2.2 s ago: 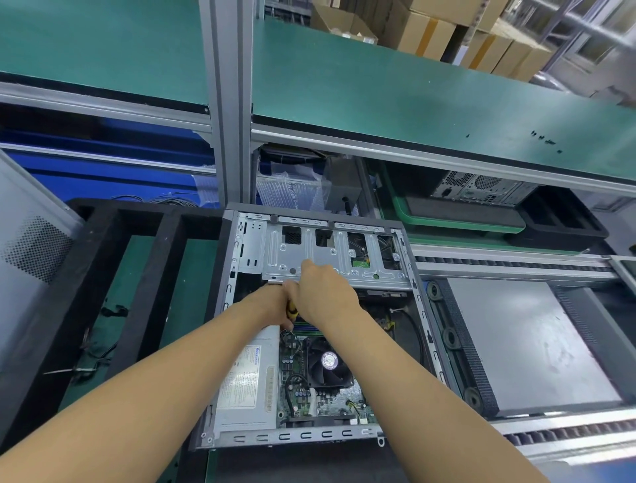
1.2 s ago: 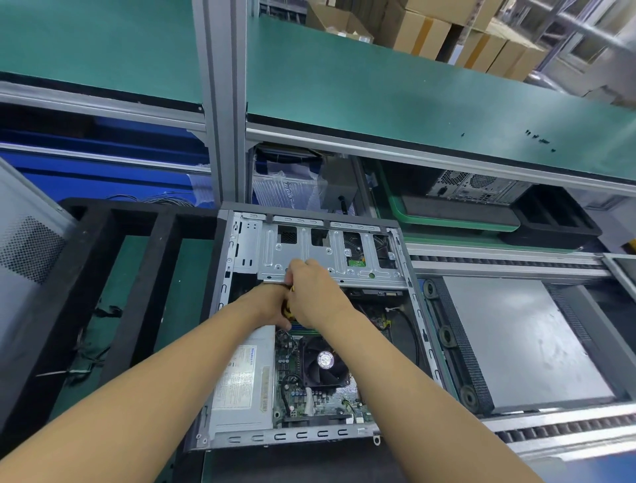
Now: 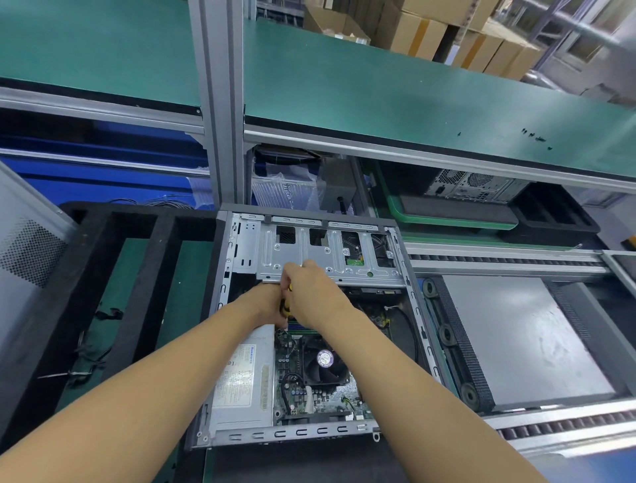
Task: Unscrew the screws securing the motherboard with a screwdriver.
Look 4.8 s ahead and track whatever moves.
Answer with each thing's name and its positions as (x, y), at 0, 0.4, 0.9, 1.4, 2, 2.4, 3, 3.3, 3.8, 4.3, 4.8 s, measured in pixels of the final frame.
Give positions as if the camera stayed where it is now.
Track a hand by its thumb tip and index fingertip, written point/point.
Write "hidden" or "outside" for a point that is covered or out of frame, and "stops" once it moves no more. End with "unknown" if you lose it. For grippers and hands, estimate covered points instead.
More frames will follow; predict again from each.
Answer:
yellow and black screwdriver: (285, 308) (284, 313) (284, 311) (283, 308) (283, 305) (290, 301) (276, 272) (195, 280) (173, 326) (272, 277) (311, 326)
left hand: (285, 324)/(285, 309) (290, 325)/(286, 311) (288, 325)/(287, 305) (282, 319)/(284, 301) (271, 318)/(275, 306) (269, 324)/(270, 319) (249, 275)/(254, 290) (169, 320)/(170, 331) (153, 407)/(169, 400) (211, 274)/(217, 288) (281, 339)/(283, 344)
right hand: (294, 289)/(287, 281) (288, 285)/(293, 277) (277, 284)/(289, 278) (278, 294)/(279, 287) (295, 292)/(288, 282) (303, 284)/(294, 275) (268, 231)/(293, 250) (194, 223)/(218, 250) (152, 280)/(184, 295) (273, 227)/(287, 253) (292, 310)/(307, 309)

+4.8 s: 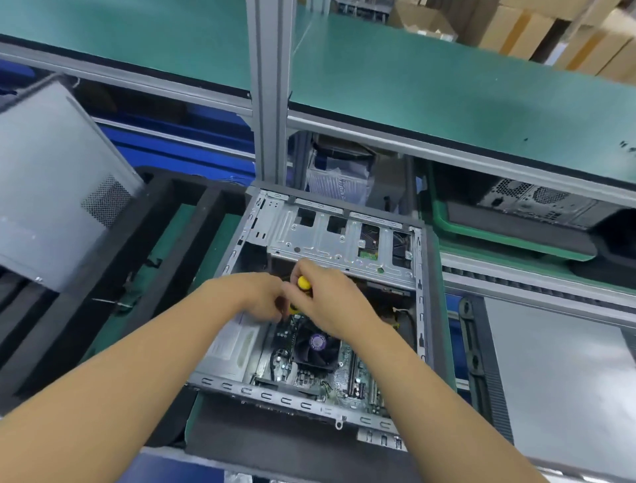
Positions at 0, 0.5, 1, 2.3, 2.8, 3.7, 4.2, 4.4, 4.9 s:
yellow and black screwdriver: (297, 303) (278, 342) (277, 348) (276, 351) (266, 350) (264, 352) (265, 359) stops
left hand: (276, 312)/(277, 317) (279, 302)/(289, 300) (282, 274)/(289, 284) (281, 277)/(284, 287) stops
right hand: (281, 283)/(298, 287) (268, 326)/(280, 324) (263, 340)/(276, 340) (262, 339)/(276, 340) (248, 352)/(268, 348) (258, 357)/(244, 341) (254, 368)/(245, 362) (253, 363)/(237, 341) (258, 365)/(253, 359)

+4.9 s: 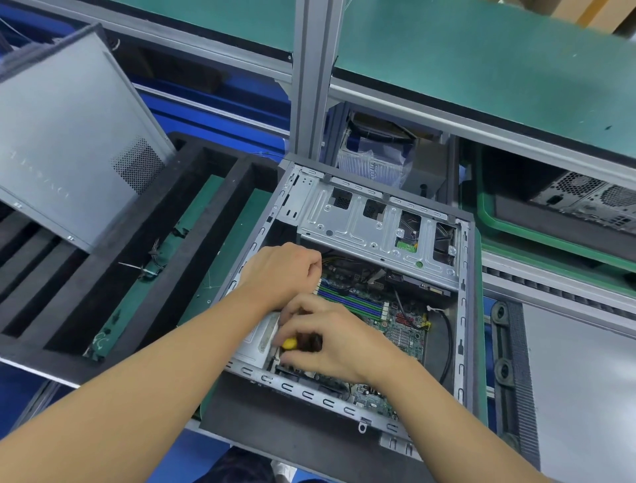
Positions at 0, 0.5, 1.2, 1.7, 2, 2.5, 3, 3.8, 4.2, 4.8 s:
right hand: (281, 353)/(276, 346) (279, 354)/(291, 332) (284, 349)/(268, 338) (300, 338)/(282, 328) (284, 343)/(280, 326) (298, 333)/(282, 330) (295, 336)/(289, 318) (295, 332)/(286, 308) (301, 332)/(283, 324) (313, 331)/(288, 322)

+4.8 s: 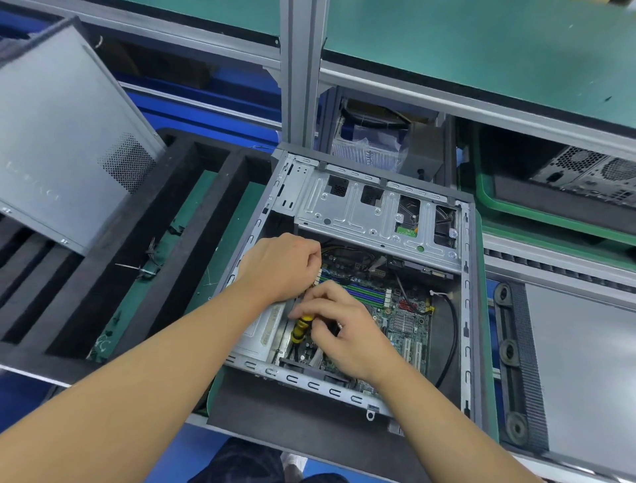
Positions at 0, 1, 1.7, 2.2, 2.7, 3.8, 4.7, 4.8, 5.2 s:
yellow and black screwdriver: (298, 334) (297, 330) (298, 329) (301, 331) (307, 324) (387, 270) (377, 272) (376, 274) (414, 292)
left hand: (310, 252)/(310, 263) (314, 254)/(310, 267) (314, 253)/(309, 268) (313, 253)/(308, 267) (312, 254)/(307, 269) (338, 281)/(304, 289) (197, 260)/(214, 242) (165, 230)/(192, 222) (318, 232)/(322, 244)
right hand: (316, 321)/(289, 314) (300, 318)/(292, 306) (304, 320)/(294, 302) (298, 327)/(292, 319) (321, 309)/(311, 290) (428, 264)/(430, 250) (414, 264)/(415, 251) (413, 265)/(415, 251) (445, 262)/(449, 256)

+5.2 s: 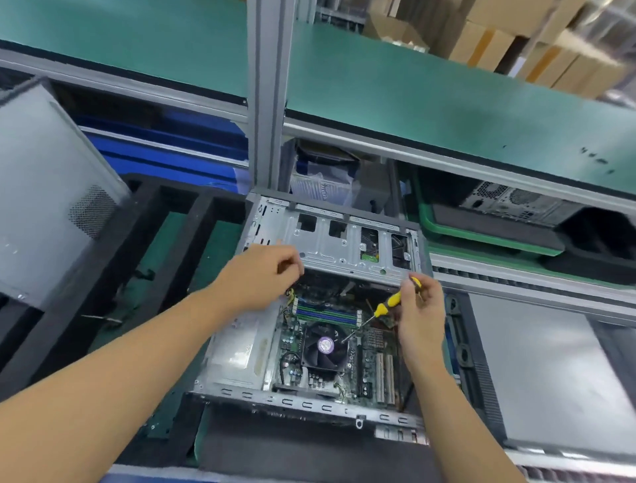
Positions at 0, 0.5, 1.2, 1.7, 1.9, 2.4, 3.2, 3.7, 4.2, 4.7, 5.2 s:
yellow and black screwdriver: (382, 310) (395, 307) (399, 323) (383, 378) (384, 387) (383, 387) (391, 391) (386, 389) (382, 389) (387, 385) (388, 383)
left hand: (297, 265)/(301, 276) (340, 318)/(337, 314) (332, 379)/(344, 326) (357, 381)/(374, 368) (365, 394)/(364, 382) (370, 405)/(364, 388) (373, 400)/(371, 395) (372, 410)/(366, 392) (377, 410)/(364, 389) (381, 407)/(370, 386) (384, 406)/(382, 386)
right hand: (404, 281)/(405, 276) (403, 286)/(411, 277) (409, 306)/(409, 296) (373, 370)/(386, 362) (375, 380)/(390, 373) (375, 382)/(390, 375) (376, 393)/(399, 386) (367, 384)/(388, 384) (376, 362)/(419, 387) (390, 389)/(383, 370) (388, 375)/(390, 365)

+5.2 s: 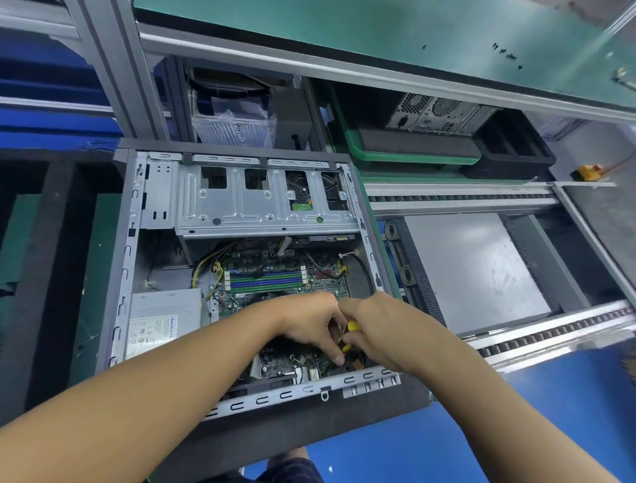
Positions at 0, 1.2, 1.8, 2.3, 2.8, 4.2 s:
right hand: (345, 333)/(345, 322) (330, 334)/(355, 331) (335, 332)/(356, 324) (333, 341)/(344, 327) (351, 350)/(340, 344) (334, 330)/(353, 323)

